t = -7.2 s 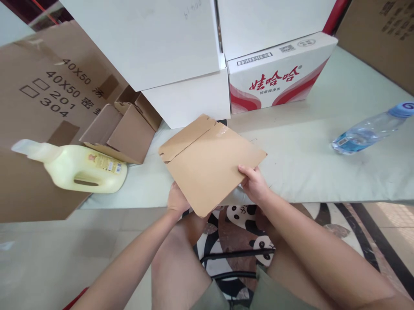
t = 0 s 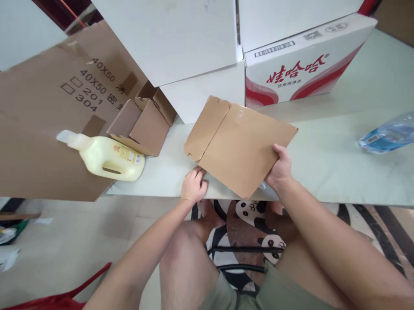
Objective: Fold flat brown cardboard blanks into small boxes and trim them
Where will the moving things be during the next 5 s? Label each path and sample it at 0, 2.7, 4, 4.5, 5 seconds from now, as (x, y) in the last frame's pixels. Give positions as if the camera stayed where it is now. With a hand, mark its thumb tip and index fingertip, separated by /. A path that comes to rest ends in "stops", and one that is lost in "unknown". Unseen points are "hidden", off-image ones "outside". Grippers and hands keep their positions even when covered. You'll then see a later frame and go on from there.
flat brown cardboard box blank: (238, 146) hidden (217, 158) (232, 162) (234, 161)
white utility knife: hidden hidden (257, 146) (227, 163) (240, 155)
right hand: (273, 144)/(266, 142) (245, 161)/(246, 163) (259, 149)/(252, 147) (235, 166)/(231, 162) (248, 158)/(245, 157)

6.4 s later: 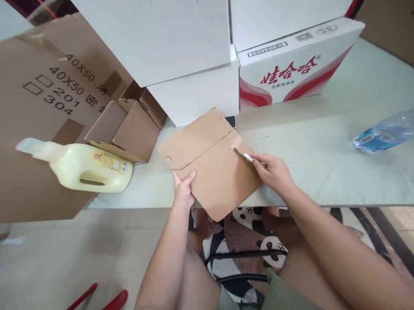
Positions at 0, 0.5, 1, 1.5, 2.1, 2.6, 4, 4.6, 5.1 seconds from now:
flat brown cardboard box blank: (211, 164) (211, 164) (210, 166) (211, 166) (211, 166) (211, 166) (212, 167) (211, 172) (213, 175)
white utility knife: (248, 157) (250, 154) (247, 157) (248, 156) (248, 155) (248, 155) (246, 159) (244, 164) (246, 164)
left hand: (196, 170)/(180, 159) (196, 170)/(180, 158) (194, 170)/(180, 160) (195, 170)/(181, 160) (197, 171)/(183, 161) (197, 171)/(185, 161) (198, 171)/(188, 163) stops
right hand: (255, 160)/(247, 156) (256, 157)/(250, 153) (254, 160)/(247, 157) (253, 159)/(248, 157) (254, 159)/(249, 157) (254, 159)/(249, 157) (248, 164)/(247, 165) (250, 171)/(245, 168) (250, 170)/(245, 167)

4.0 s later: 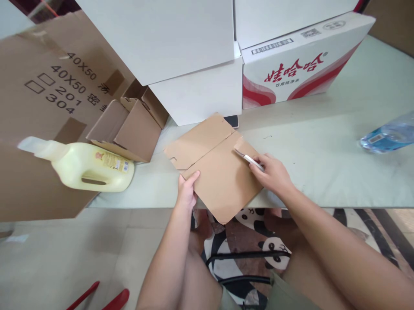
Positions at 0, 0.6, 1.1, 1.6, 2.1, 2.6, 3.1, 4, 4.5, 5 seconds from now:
flat brown cardboard box blank: (215, 167) (213, 172) (215, 175) (215, 174) (207, 164) stops
white utility knife: (249, 159) (248, 165) (249, 164) (248, 164) (260, 152) (256, 154) (240, 165) stops
left hand: (200, 171)/(190, 163) (196, 171)/(189, 165) (198, 171)/(192, 164) (197, 171)/(191, 164) (188, 169)/(182, 162) (188, 169)/(181, 162) (190, 169)/(181, 162) stops
right hand: (251, 164)/(250, 165) (254, 172)/(248, 169) (254, 170)/(248, 168) (253, 173)/(250, 173) (257, 160)/(259, 164) (254, 161)/(255, 166) (245, 169)/(238, 164) stops

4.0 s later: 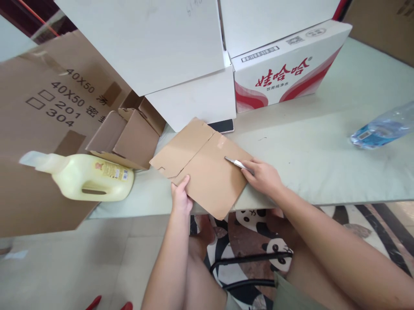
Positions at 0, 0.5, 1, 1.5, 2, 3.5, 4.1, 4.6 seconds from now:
left hand: (190, 175)/(181, 169) (189, 175)/(180, 168) (191, 175)/(182, 168) (191, 175)/(185, 169) (191, 176)/(186, 169) (191, 177)/(189, 173) stops

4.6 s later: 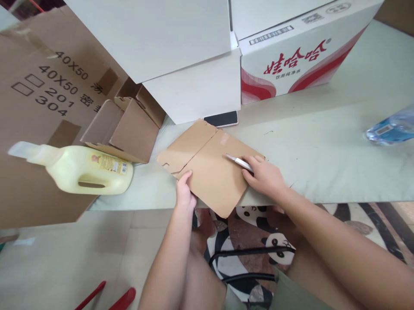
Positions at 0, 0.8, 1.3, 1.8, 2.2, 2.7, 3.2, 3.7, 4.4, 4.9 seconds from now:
flat brown cardboard box blank: (210, 167) (210, 166) (210, 166) (209, 165) (208, 164) (207, 165) (216, 173) (219, 174) (224, 166) (222, 161)
white utility knife: (240, 162) (240, 161) (240, 162) (240, 162) (240, 163) (241, 166) (252, 159) (252, 158) (255, 155) (258, 151)
left hand: (192, 171)/(189, 166) (192, 170)/(190, 165) (193, 170)/(192, 167) (192, 170)/(191, 165) (183, 167)/(180, 163) (186, 168)/(154, 157) (179, 169)/(172, 170) (196, 180)/(181, 163) (196, 191)/(187, 170) (186, 177)/(183, 171)
right hand: (245, 169)/(241, 159) (245, 168)/(241, 160) (245, 169)/(241, 160) (245, 169)/(241, 160) (244, 170)/(241, 161) (244, 172)/(240, 162) (255, 166)/(251, 165) (253, 164)/(250, 165) (253, 161)/(249, 161) (255, 158)/(250, 157)

